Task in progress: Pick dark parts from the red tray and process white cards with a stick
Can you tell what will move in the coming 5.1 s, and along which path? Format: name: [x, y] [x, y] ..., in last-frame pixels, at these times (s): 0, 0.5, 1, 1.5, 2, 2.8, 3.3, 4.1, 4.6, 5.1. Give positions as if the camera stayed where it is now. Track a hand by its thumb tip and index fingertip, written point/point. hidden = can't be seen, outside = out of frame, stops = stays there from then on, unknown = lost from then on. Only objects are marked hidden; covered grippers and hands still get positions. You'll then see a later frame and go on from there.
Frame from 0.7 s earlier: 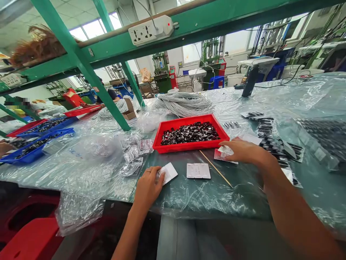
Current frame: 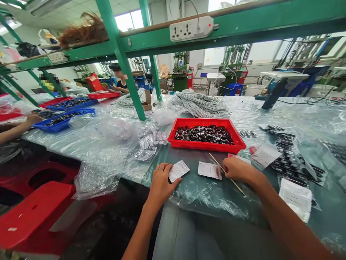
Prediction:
thin wooden stick: [227, 174] [207, 144] [188, 152] [198, 144] [194, 150] [204, 145] [205, 144] [209, 154] [201, 150] [196, 156]
white card packet: [178, 170] [189, 173] [187, 177] [188, 174] [185, 178] [193, 174] [194, 173] [191, 174] [186, 172] [189, 140]
white card packet: [246, 172] [254, 176] stops
left hand: [177, 177]/[174, 166] [188, 183]/[181, 168] [187, 181]/[181, 176] [191, 182]/[181, 172] [190, 180]/[184, 175] [197, 178]/[190, 168] [197, 179]/[190, 168] [195, 178]/[189, 171] [190, 176]/[184, 165] [191, 132]/[190, 131]
right hand: [231, 173]/[227, 175] [193, 150]/[201, 161] [172, 153]/[180, 166] [182, 148]/[191, 159] [179, 151]/[186, 162] [189, 145]/[196, 157] [189, 145]/[197, 156] [186, 159]/[199, 171] [200, 156]/[202, 159] [194, 133]/[195, 137]

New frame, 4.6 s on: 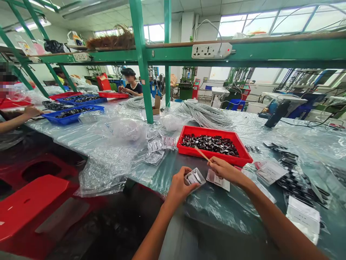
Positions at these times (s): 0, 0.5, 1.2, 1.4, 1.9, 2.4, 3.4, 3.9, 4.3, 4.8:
thin wooden stick: [207, 159] [202, 164] [202, 164] [202, 164] [202, 164] [202, 164] [202, 164] [198, 163] [233, 158] [229, 155]
white card packet: [195, 178] [200, 148] [208, 137] [207, 140] [209, 134] [203, 135] [171, 122] hidden hidden hidden
left hand: [199, 183]/[192, 171] [203, 140]/[201, 139] [211, 132]/[211, 133] [209, 133]/[208, 133] [210, 132]/[207, 130] [202, 131]/[201, 130] [174, 121]/[172, 116] [194, 175]/[195, 172] [220, 184]/[214, 171] [220, 184]/[212, 173]
right hand: [209, 164]/[211, 167] [206, 141]/[206, 145] [209, 135]/[207, 134] [213, 134]/[212, 136] [209, 137]/[206, 133] [215, 137]/[213, 135] [216, 133]/[214, 130] [205, 164]/[202, 165] [232, 144]/[236, 158] [221, 149]/[227, 161]

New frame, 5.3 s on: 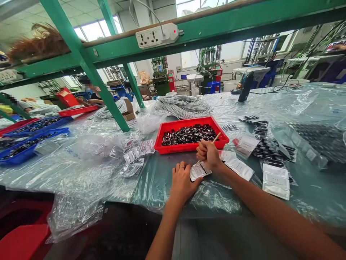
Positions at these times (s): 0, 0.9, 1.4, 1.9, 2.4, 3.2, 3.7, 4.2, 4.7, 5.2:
thin wooden stick: [211, 144] [204, 146] [196, 154] [200, 156] [203, 163] stops
white card packet: [200, 170] [202, 173] [200, 174] [189, 168] [183, 128] [180, 128] [175, 130] [170, 130] stops
left hand: [201, 178]/[192, 167] [205, 181]/[193, 169] [198, 182]/[192, 174] [186, 176]/[179, 161] [180, 127]/[178, 125] [175, 126]/[176, 127] [177, 128]/[174, 128] [171, 127]/[169, 128] [177, 127]/[175, 126] [176, 130]/[171, 128]
right hand: [200, 139]/[208, 151] [190, 150]/[201, 157] [184, 152]/[193, 162] [195, 158]/[202, 158] [178, 130]/[177, 126] [181, 132]/[177, 122] [177, 134]/[174, 126] [184, 131]/[181, 126] [181, 133]/[174, 126] [176, 134]/[173, 129]

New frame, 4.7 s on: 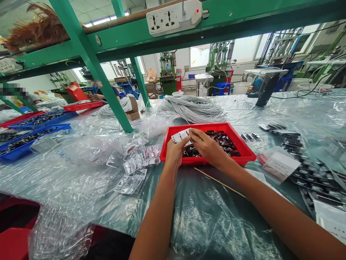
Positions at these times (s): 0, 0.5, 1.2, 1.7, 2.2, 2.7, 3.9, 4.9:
thin wooden stick: [221, 183] [221, 183] [221, 183] [234, 179] [223, 174] [210, 168] [194, 176] [197, 183]
white card packet: [181, 136] [179, 138] [137, 137] hidden hidden hidden hidden hidden
white card packet with red corner: [255, 176] [255, 176] [255, 176] [244, 176] [197, 216] [197, 208] [190, 210] [188, 210]
left hand: [191, 136]/[187, 133] [190, 139]/[182, 135] [148, 134]/[136, 129] [171, 133]/[168, 125] [178, 197]/[178, 188] [203, 215]/[194, 195] [203, 218]/[190, 201] [198, 213]/[188, 204]
right hand: [194, 142]/[185, 132] [189, 143]/[185, 136] [210, 156]/[209, 157] [243, 184]/[240, 179] [206, 180]/[212, 179] [194, 174]/[205, 186] [179, 180]/[185, 195] [181, 186]/[189, 203]

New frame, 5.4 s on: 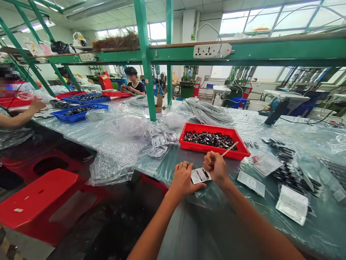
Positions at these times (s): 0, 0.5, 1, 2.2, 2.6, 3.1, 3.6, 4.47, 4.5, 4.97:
thin wooden stick: [223, 155] [200, 155] [223, 153] [220, 167] stops
white card packet with red corner: [201, 176] [201, 176] [199, 173] [208, 127] [206, 126] [202, 123] [205, 125] [200, 124] [200, 124] [189, 119]
left hand: [204, 185]/[194, 168] [197, 183]/[193, 174] [197, 181]/[192, 169] [204, 126]/[201, 125] [201, 124]/[201, 124] [204, 124]/[202, 125] [207, 128]/[205, 127] [205, 127]/[202, 124] [205, 128]/[202, 124] [192, 124]/[189, 118]
right hand: [206, 153]/[210, 163] [190, 154]/[192, 164] [210, 155]/[212, 162] [211, 128]/[210, 133] [203, 133]/[206, 123] [203, 132]/[203, 125] [207, 130]/[205, 131] [203, 132]/[203, 123] [203, 131]/[203, 123] [211, 128]/[208, 123]

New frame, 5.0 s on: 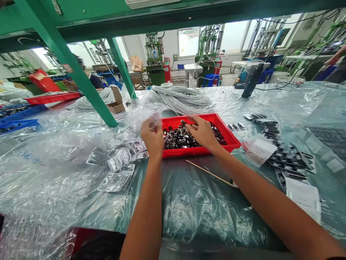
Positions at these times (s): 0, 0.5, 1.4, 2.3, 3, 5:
thin wooden stick: [211, 173] [211, 173] [225, 167] [225, 172] [213, 194] hidden
left hand: [161, 125]/[155, 118] [145, 123]/[136, 113] [200, 208]/[192, 188] [204, 209]/[190, 187] [203, 211]/[191, 195] unknown

